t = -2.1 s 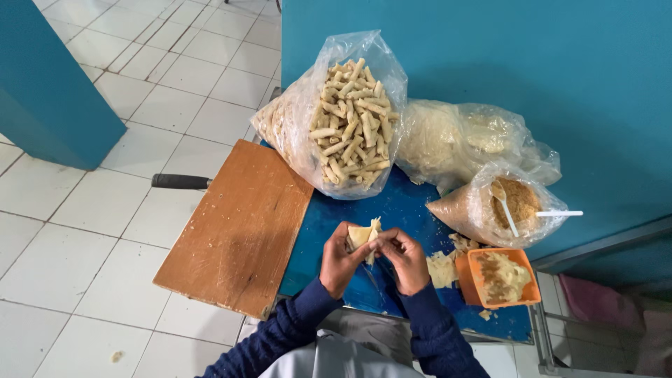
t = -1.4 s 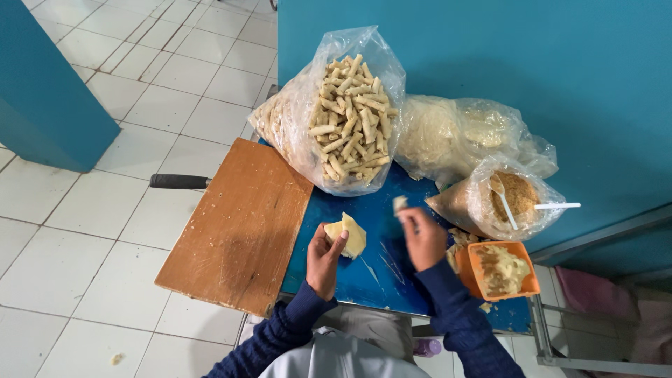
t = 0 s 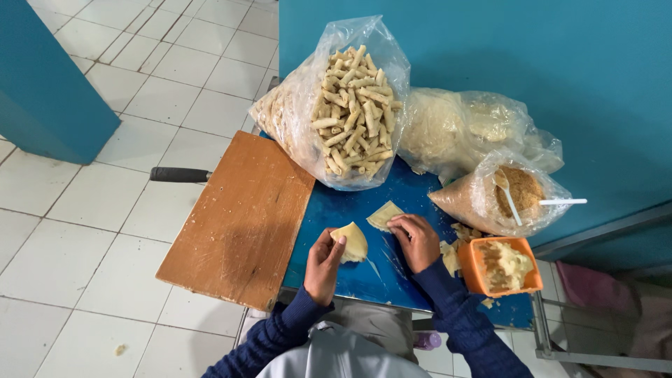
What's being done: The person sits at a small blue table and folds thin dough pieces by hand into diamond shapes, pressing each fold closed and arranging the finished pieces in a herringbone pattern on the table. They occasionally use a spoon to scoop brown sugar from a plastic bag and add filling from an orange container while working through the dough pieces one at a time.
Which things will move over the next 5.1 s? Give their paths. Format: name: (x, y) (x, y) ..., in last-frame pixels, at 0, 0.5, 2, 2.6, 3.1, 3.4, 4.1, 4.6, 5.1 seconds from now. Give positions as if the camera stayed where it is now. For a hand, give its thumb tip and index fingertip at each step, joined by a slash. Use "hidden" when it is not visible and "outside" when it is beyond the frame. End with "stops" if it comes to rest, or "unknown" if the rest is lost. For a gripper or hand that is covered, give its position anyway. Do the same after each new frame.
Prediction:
thin square dough wrapper: hidden hidden hidden (405, 225) (388, 222) (392, 221) (392, 221) (392, 221) hidden
thin square dough wrapper: hidden hidden hidden hidden hidden hidden hidden (376, 237) (388, 226)
left hand: (343, 237)/(350, 236) (348, 240)/(354, 240) (362, 248)/(358, 250) (336, 237)/(330, 237) (339, 240)/(335, 240) (349, 242)/(349, 240) (363, 246)/(357, 242) (352, 240)/(347, 241) (347, 237)/(342, 236)
right hand: (391, 227)/(391, 223) (392, 232)/(389, 222) (368, 249)/(373, 242) (419, 222)/(415, 219) (386, 236)/(386, 231) (375, 246)/(376, 233) (374, 245)/(370, 245) (388, 235)/(387, 231) (393, 241)/(389, 237)

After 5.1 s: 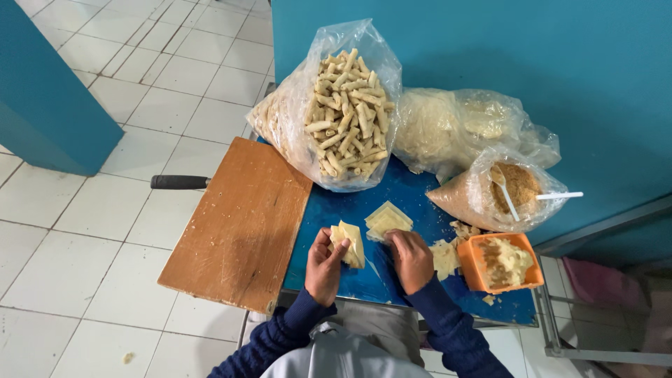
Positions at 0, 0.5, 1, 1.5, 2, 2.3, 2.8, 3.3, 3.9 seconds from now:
stack of thin dough wrappers: (349, 244) (355, 243) (355, 248) (344, 242) (358, 245) (354, 251) (342, 247) (358, 244) (359, 256)
left hand: (347, 238)/(342, 237) (355, 242)/(351, 238) (351, 242)/(346, 238) (342, 239)/(337, 235) (359, 246)/(353, 243) (347, 243)/(346, 244) (332, 239)/(335, 241) (350, 242)/(354, 239) (370, 259)/(363, 249)
right hand: (394, 241)/(389, 237) (371, 255)/(375, 243) (398, 233)/(398, 232) (396, 255)/(389, 244) (362, 260)/(373, 246) (391, 237)/(389, 232) (393, 254)/(384, 245) (376, 259)/(380, 245) (381, 250)/(373, 249)

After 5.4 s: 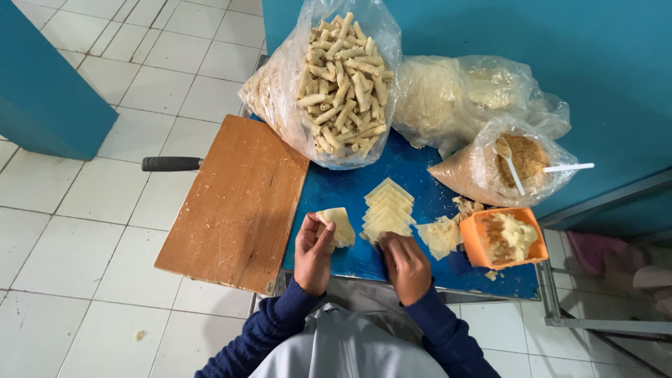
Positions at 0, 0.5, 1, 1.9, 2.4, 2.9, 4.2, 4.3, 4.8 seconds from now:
stack of thin dough wrappers: (337, 227) (355, 229) (357, 233) (351, 233) (342, 231) (358, 235) (370, 243) (371, 243) (360, 239)
left hand: (331, 224)/(326, 221) (345, 226)/(343, 226) (370, 236)/(358, 224) (344, 224)/(338, 227) (333, 222)/(332, 225) (350, 230)/(359, 226) (364, 237)/(366, 234) (361, 235)/(367, 232) (359, 247)/(361, 222)
right hand: (387, 245)/(386, 236) (373, 245)/(377, 232) (375, 229)/(371, 229) (407, 220)/(406, 217) (390, 252)/(385, 242) (361, 236)/(369, 223) (379, 243)/(381, 238) (383, 238)/(387, 237) (426, 241)/(430, 239)

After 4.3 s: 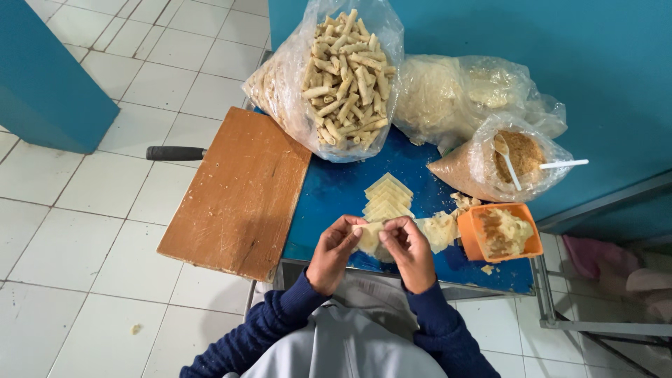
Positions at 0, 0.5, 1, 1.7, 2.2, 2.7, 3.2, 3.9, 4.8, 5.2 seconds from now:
stack of thin dough wrappers: (370, 236) (358, 232) (351, 223) (379, 251) (388, 251) (384, 242) stops
torn dough wrapper: hidden (414, 238) (431, 252) (443, 247) stops
left hand: (360, 228)/(366, 226) (358, 241)/(360, 216) (348, 228)/(346, 226) (374, 250)/(371, 238) (376, 255)/(387, 232) (379, 288)/(390, 255) (378, 293)/(392, 257) (368, 292)/(381, 260) (364, 292)/(368, 259) (362, 291)/(367, 262)
right hand: (381, 233)/(386, 231) (424, 236)/(427, 234) (442, 246)/(444, 236) (387, 259)/(391, 242) (387, 261)/(396, 246) (393, 269)/(405, 247) (425, 259)/(426, 248) (473, 268)/(493, 238) (454, 252)/(470, 252) (455, 253)/(472, 249)

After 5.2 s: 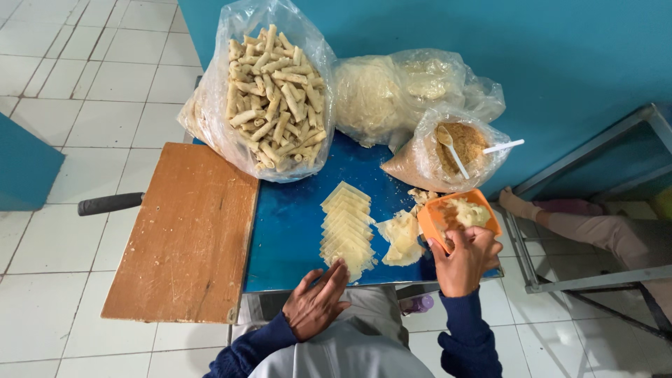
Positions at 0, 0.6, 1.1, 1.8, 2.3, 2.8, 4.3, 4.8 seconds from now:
left hand: (346, 304)/(345, 273) (346, 303)/(348, 274) (342, 298)/(346, 275) (354, 288)/(343, 250) (357, 278)/(343, 260) (357, 279)/(344, 257) (353, 247)/(340, 229) (359, 248)/(341, 229)
right hand: (430, 245)/(445, 238) (432, 237)/(450, 235) (381, 266)/(357, 241) (398, 250)/(367, 233) (392, 242)/(354, 229) (397, 227)/(370, 210) (381, 218)/(341, 200) (379, 206)/(343, 186)

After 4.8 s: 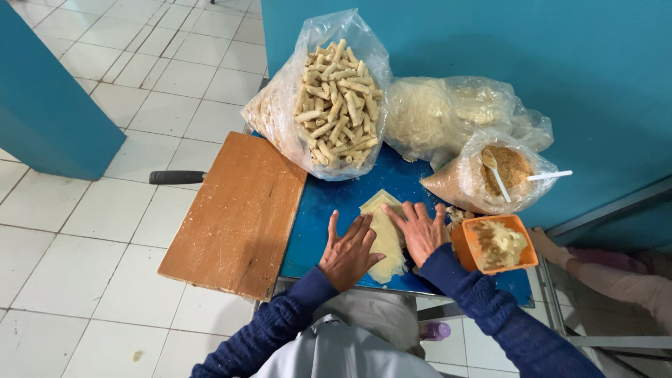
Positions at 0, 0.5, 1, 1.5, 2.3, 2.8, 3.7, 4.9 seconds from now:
left hand: (385, 256)/(370, 236) (384, 243)/(374, 213) (381, 237)/(374, 206) (382, 238)/(373, 208) (383, 244)/(375, 211) (377, 257)/(372, 227) (377, 251)/(371, 226) (364, 262)/(353, 251)
right hand: (410, 220)/(378, 195) (397, 213)/(370, 194) (416, 217)/(381, 199) (410, 204)/(374, 179) (410, 207)/(385, 187) (407, 236)/(380, 212) (455, 219)/(439, 203) (494, 177)/(491, 170)

